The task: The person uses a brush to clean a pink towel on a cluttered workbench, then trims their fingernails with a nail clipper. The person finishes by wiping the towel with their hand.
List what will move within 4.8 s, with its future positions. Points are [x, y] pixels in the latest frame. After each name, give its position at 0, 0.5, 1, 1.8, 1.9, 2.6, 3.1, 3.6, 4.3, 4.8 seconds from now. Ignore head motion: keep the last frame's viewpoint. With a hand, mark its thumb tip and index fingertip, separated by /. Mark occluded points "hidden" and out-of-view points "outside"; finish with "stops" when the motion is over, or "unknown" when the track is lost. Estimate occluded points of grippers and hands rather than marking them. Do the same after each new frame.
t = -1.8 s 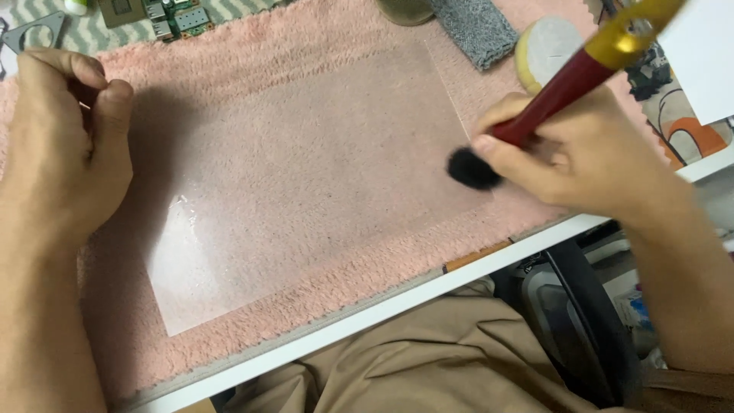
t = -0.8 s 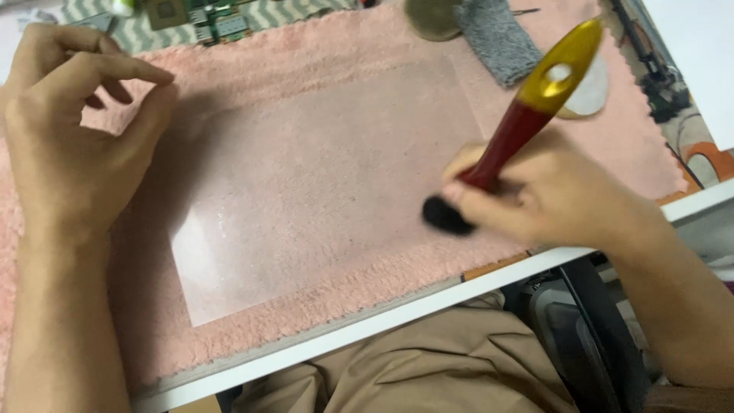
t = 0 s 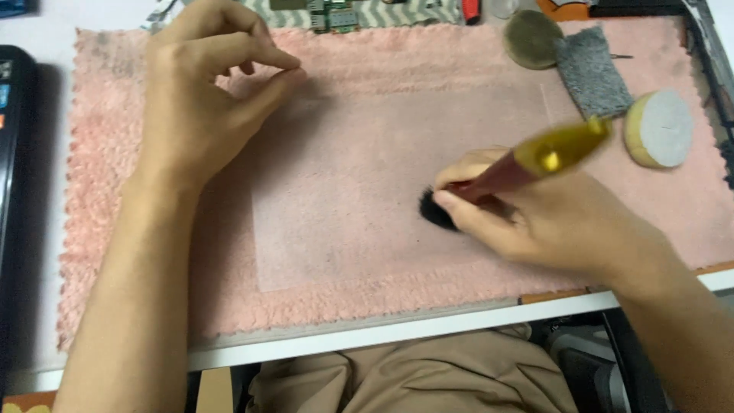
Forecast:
brush with red and gold handle: [514, 172] [438, 214] [311, 225] [327, 205] [312, 197] [292, 131] [282, 72] [336, 55] [346, 68] [353, 100]
left hand: [297, 60]/[292, 65] [289, 65]/[287, 69] [274, 71]/[275, 77] [274, 69]/[272, 71] [272, 63]/[270, 62] [265, 60]/[273, 46] [263, 55]/[265, 42] [256, 51]/[263, 39] [261, 47]/[268, 39] [264, 51]/[272, 44]
right hand: [440, 214]/[454, 225] [359, 263]/[345, 259] [279, 255]/[288, 249] [263, 241]/[255, 227] [266, 247]/[271, 243] [265, 178]/[298, 195] [236, 107]/[243, 119] [307, 111]/[333, 135] [318, 117]/[353, 142] [315, 141]/[317, 163]

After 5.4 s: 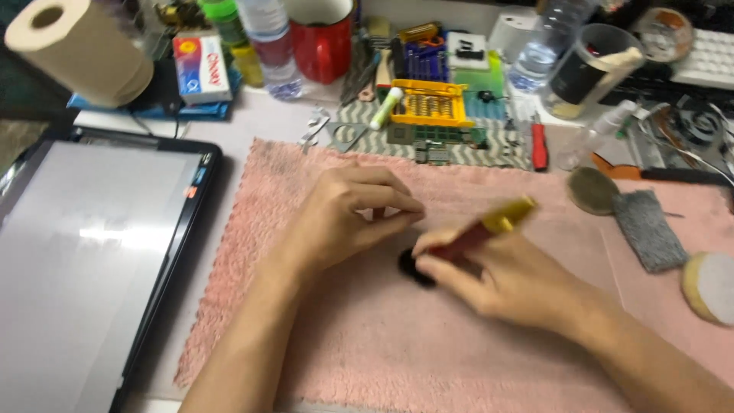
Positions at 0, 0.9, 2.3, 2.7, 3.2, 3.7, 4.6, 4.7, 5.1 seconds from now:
brush with red and gold handle: [468, 240] [524, 251] [477, 280] [475, 289] [457, 298] [469, 350] [510, 292] [485, 285] [463, 267]
left hand: [417, 217]/[422, 211] [429, 215]/[436, 203] [377, 170]/[377, 170] [376, 169]/[372, 167] [364, 160]/[359, 160] [360, 157]/[354, 159] [372, 172]/[375, 174] [375, 175]/[377, 175] [380, 177]/[377, 171]
right hand: [427, 270]/[416, 266] [454, 288]/[434, 281] [425, 313]/[426, 321] [436, 333]/[435, 337] [429, 335]/[429, 341] [439, 369]/[440, 377] [464, 320]/[452, 313] [443, 313]/[431, 311] [433, 299]/[421, 293]

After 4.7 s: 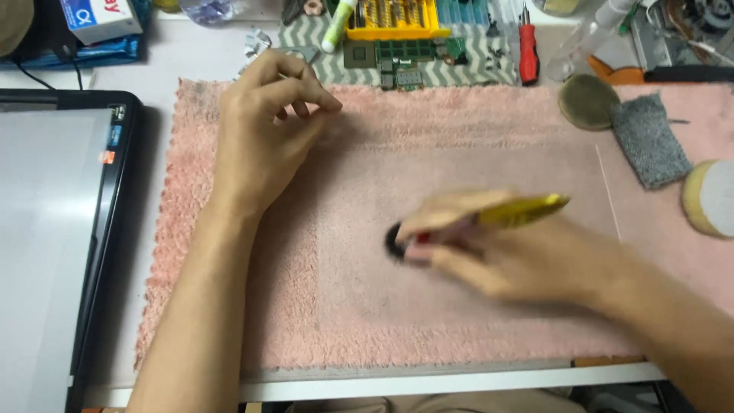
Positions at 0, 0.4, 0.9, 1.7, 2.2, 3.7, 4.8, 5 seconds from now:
brush with red and gold handle: [470, 225] [445, 207] [458, 167] [515, 126] [519, 99] [514, 150] [505, 223] [533, 267]
left hand: [333, 108]/[333, 108] [339, 110]/[332, 102] [335, 111]/[330, 102] [316, 98]/[315, 104] [318, 108]/[312, 114] [361, 116]/[358, 118] [358, 134]/[355, 117] [358, 134]/[356, 120]
right hand: [424, 261]/[412, 260] [412, 247]/[400, 241] [424, 211]/[406, 207] [470, 172]/[449, 174] [466, 151]/[457, 158] [459, 190]/[437, 184] [474, 250]/[467, 252] [495, 293]/[510, 302]

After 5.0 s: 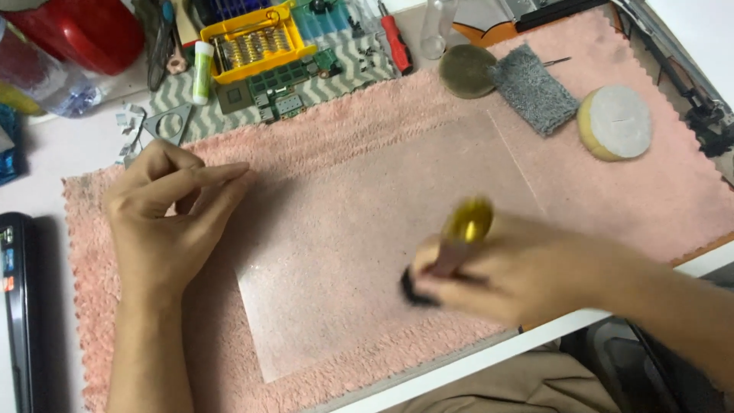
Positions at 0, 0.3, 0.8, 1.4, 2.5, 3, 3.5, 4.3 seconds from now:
brush with red and gold handle: [450, 256] [439, 276] [459, 230] [442, 203] [429, 122] [446, 113] [451, 110] [472, 148]
right hand: [420, 294]/[440, 296] [407, 311]/[403, 314] [438, 274]/[460, 289] [405, 248]/[391, 247] [392, 162]/[390, 165] [404, 158]/[398, 165] [417, 145]/[420, 153] [444, 192]/[443, 205]

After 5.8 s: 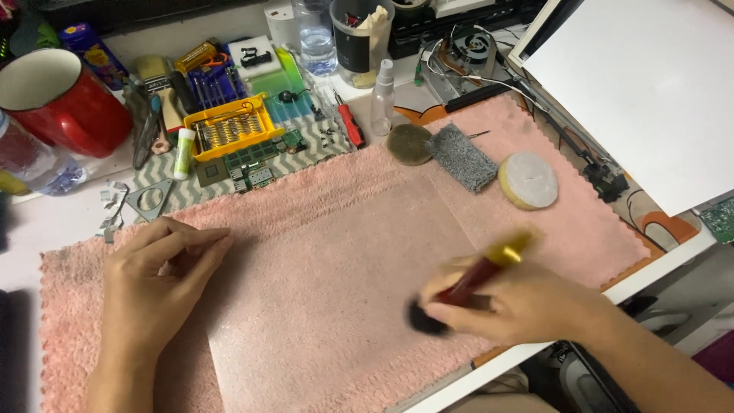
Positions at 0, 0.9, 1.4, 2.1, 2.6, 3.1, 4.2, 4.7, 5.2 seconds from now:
brush with red and gold handle: [470, 282] [442, 211] [428, 156] [462, 184] [500, 221] [491, 249] [410, 298] [446, 272] [304, 319]
left hand: [227, 243]/[227, 232] [225, 246]/[226, 233] [225, 248]/[224, 236] [224, 245]/[228, 234] [225, 247]/[227, 234] [224, 241]/[225, 235] [204, 245]/[195, 241] [206, 248]/[202, 244] [180, 238]/[179, 233]
right hand: [431, 306]/[428, 310] [415, 237]/[405, 240] [405, 189]/[418, 209] [430, 206]/[425, 212] [465, 253]/[462, 261] [432, 275]/[430, 276] [360, 297]/[363, 290] [398, 283]/[403, 275] [267, 326]/[270, 326]

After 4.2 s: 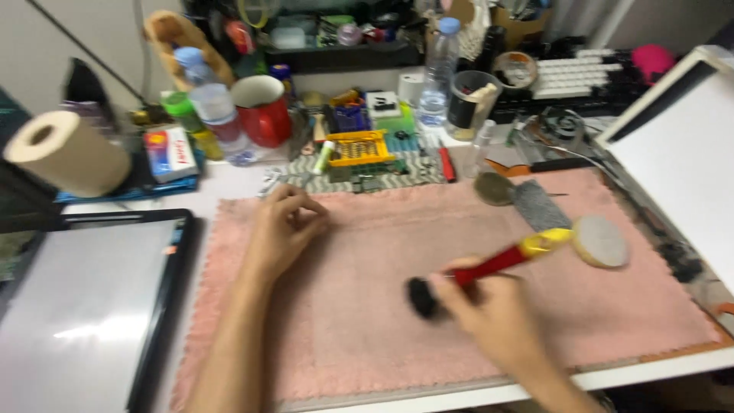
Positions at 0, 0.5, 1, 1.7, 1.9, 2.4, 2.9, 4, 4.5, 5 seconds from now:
brush with red and gold handle: [491, 266] [516, 270] [414, 260] [558, 232] [401, 241] [580, 219] [422, 204] [449, 232] hidden hidden
left hand: [326, 220]/[323, 215] [327, 222]/[327, 218] [311, 212]/[313, 207] [307, 205]/[301, 202] [305, 207]/[299, 202] [325, 212]/[317, 203] [319, 210]/[310, 199] [339, 233]/[347, 229] [319, 223]/[317, 233] [330, 216]/[330, 218]
right hand: [438, 281]/[439, 281] [467, 287]/[470, 286] [370, 276]/[367, 282] [492, 249]/[489, 251] [361, 261]/[359, 260] [530, 241]/[531, 238] [396, 227]/[397, 230] [348, 162]/[350, 164] [297, 152]/[316, 139] [300, 149]/[308, 135]

